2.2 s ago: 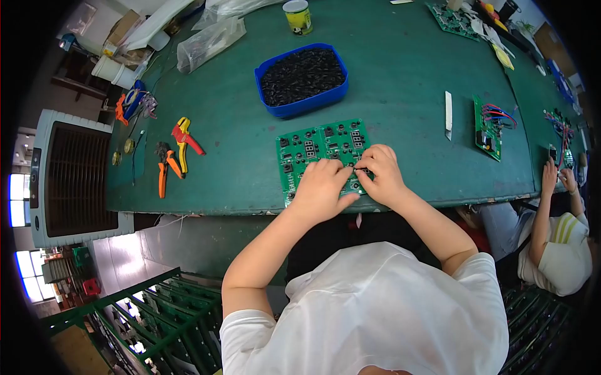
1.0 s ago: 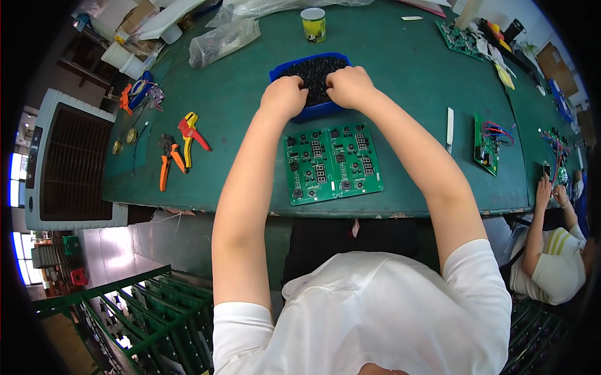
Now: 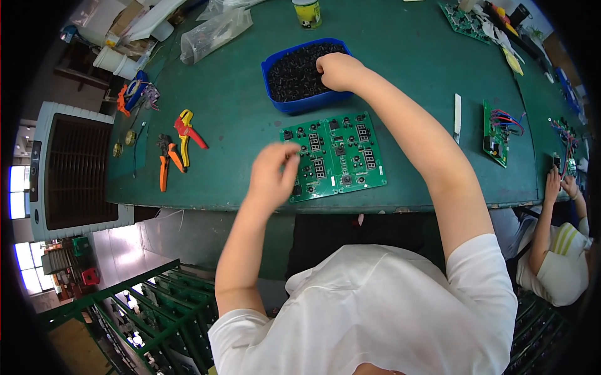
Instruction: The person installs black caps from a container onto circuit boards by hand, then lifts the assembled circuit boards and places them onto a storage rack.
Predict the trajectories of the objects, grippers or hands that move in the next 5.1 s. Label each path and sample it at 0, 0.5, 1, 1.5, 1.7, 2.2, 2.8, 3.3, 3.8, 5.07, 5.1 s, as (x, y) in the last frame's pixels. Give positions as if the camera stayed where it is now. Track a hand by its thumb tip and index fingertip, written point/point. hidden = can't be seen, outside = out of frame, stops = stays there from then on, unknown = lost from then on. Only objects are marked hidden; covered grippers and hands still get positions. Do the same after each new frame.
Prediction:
left hand: (296, 159)/(296, 152) (316, 198)/(313, 194) (316, 201)/(318, 194) (313, 202)/(318, 196) (313, 202)/(318, 195) (314, 203)/(319, 195) (314, 203)/(321, 196) (318, 203)/(321, 196) (270, 185)/(264, 174) (278, 181)/(268, 182) (278, 179)/(268, 180)
right hand: (328, 74)/(323, 73) (347, 69)/(342, 73) (412, 149)/(411, 147) (375, 190)/(377, 186) (371, 187)/(375, 185) (372, 186)/(375, 186) (373, 186)/(376, 187) (389, 172)/(385, 155) (392, 123)/(391, 110) (477, 31)/(483, 37) (477, 31)/(484, 38)

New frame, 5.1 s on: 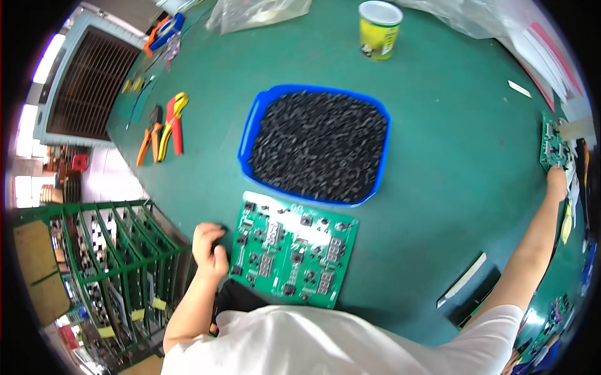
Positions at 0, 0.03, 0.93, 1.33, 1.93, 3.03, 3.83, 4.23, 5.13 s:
green circuit board with digit displays: (292, 251) (292, 251) (292, 251) (292, 251) (291, 249) (203, 300) (181, 311) (170, 318) outside
green circuit board with digit displays: (553, 143) (551, 141) (546, 134) (548, 138) (493, 234) (368, 276) (385, 249) (389, 237) hidden
left hand: (223, 246)/(218, 235) (223, 246)/(219, 234) (220, 246)/(217, 239) (222, 241)/(219, 236) (247, 222)/(239, 218) (175, 276)/(174, 270) (161, 293)/(160, 287) (162, 306)/(170, 308) outside
right hand: (553, 160)/(554, 169) (553, 159)/(554, 169) (550, 154)/(552, 164) (555, 154)/(556, 162) (517, 249)/(517, 260) (414, 277)/(425, 288) (427, 234)/(439, 241) (430, 204)/(441, 199) (196, 289)/(194, 286)

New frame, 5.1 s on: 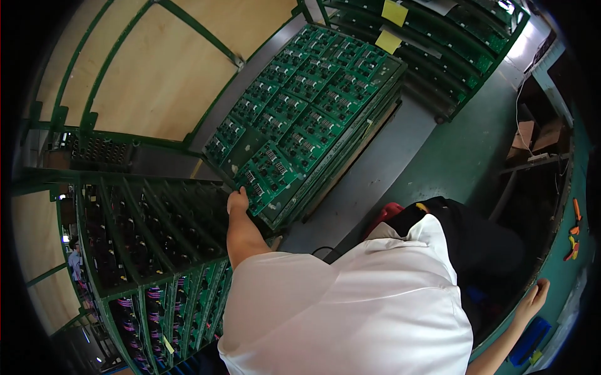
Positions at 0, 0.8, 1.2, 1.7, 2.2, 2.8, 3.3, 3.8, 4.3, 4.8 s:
green circuit board with digit displays: (266, 175) (268, 175) (264, 170) (252, 163) (249, 157) (248, 160) (245, 158) (246, 155) hidden hidden
left hand: (242, 186)/(240, 195) (245, 182)/(245, 194) (274, 176)/(270, 185) (257, 167)/(257, 174) (256, 158)/(257, 165) (253, 158)/(256, 166) (251, 158)/(254, 166) (254, 158)/(255, 166) (263, 128)/(261, 129) (496, 135)/(493, 132)
right hand: (538, 287)/(538, 282) (543, 288)/(544, 284) (535, 291)/(538, 285) (532, 296)/(533, 291) (538, 296)/(539, 289) (541, 295)/(544, 287) (538, 294)/(540, 287) (534, 298)/(536, 291) (503, 308)/(508, 299) (464, 368)/(462, 369)

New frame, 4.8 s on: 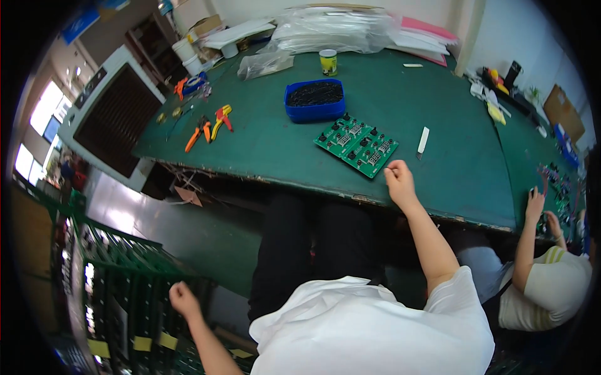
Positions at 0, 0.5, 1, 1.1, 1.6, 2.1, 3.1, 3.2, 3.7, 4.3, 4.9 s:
green circuit board with digit displays: (357, 144) (356, 150) (327, 166) stops
left hand: (182, 283)/(182, 285) (319, 142)/(309, 138) (286, 172)/(277, 172) (278, 155)/(270, 155) (322, 110)/(322, 108) (318, 105)/(318, 106) (314, 142)/(314, 141) (314, 143)/(314, 143) (311, 145)/(311, 143) (306, 146)/(306, 143) (311, 107)/(311, 104)
right hand: (385, 170)/(387, 170) (399, 178)/(397, 176) (401, 185)/(402, 181) (400, 179)/(400, 176) (369, 155)/(371, 156) (370, 156)/(370, 156) (369, 154)/(369, 151) (369, 154)/(369, 152) (367, 153)/(368, 152) (326, 103)/(327, 102) (329, 107)/(329, 108)

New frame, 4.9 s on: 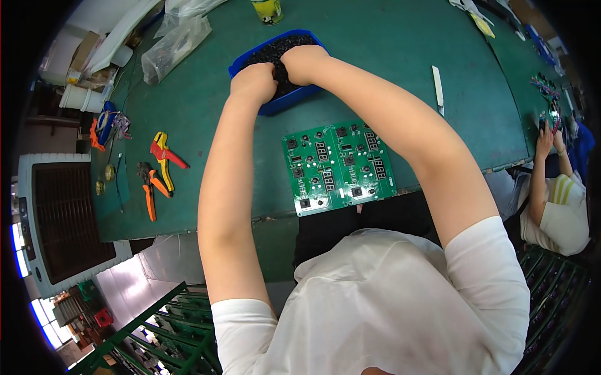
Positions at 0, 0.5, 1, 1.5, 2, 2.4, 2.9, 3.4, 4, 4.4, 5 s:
left hand: (272, 82)/(268, 76) (270, 75)/(267, 71) (309, 142)/(310, 137) (308, 144)/(307, 141) (307, 145)/(308, 141) (268, 86)/(268, 82) (263, 86)/(265, 81) (264, 80)/(267, 78) (284, 78)/(287, 71) (334, 118)/(335, 111) (345, 108)/(344, 106)
right hand: (297, 71)/(296, 71) (299, 73)/(296, 73) (298, 63)/(292, 62) (327, 126)/(324, 122) (325, 131)/(325, 129) (319, 115)/(321, 116) (301, 67)/(299, 68) (309, 66)/(309, 65) (362, 131)/(363, 129) (361, 130)/(360, 130) (354, 118)/(352, 114)

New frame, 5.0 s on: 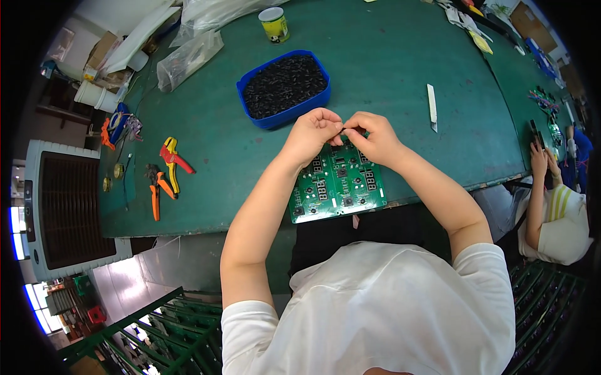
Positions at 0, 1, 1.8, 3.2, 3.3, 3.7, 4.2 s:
left hand: (340, 124)/(339, 122) (314, 136)/(313, 132) (325, 159)/(324, 156) (311, 168)/(319, 164) (312, 168)/(319, 164) (309, 160)/(311, 157) (284, 93)/(281, 90)
right hand: (348, 134)/(346, 130) (352, 148)/(348, 147) (346, 147)/(347, 146) (358, 159)/(351, 147) (357, 159)/(351, 147) (352, 145)/(348, 136) (311, 84)/(311, 84)

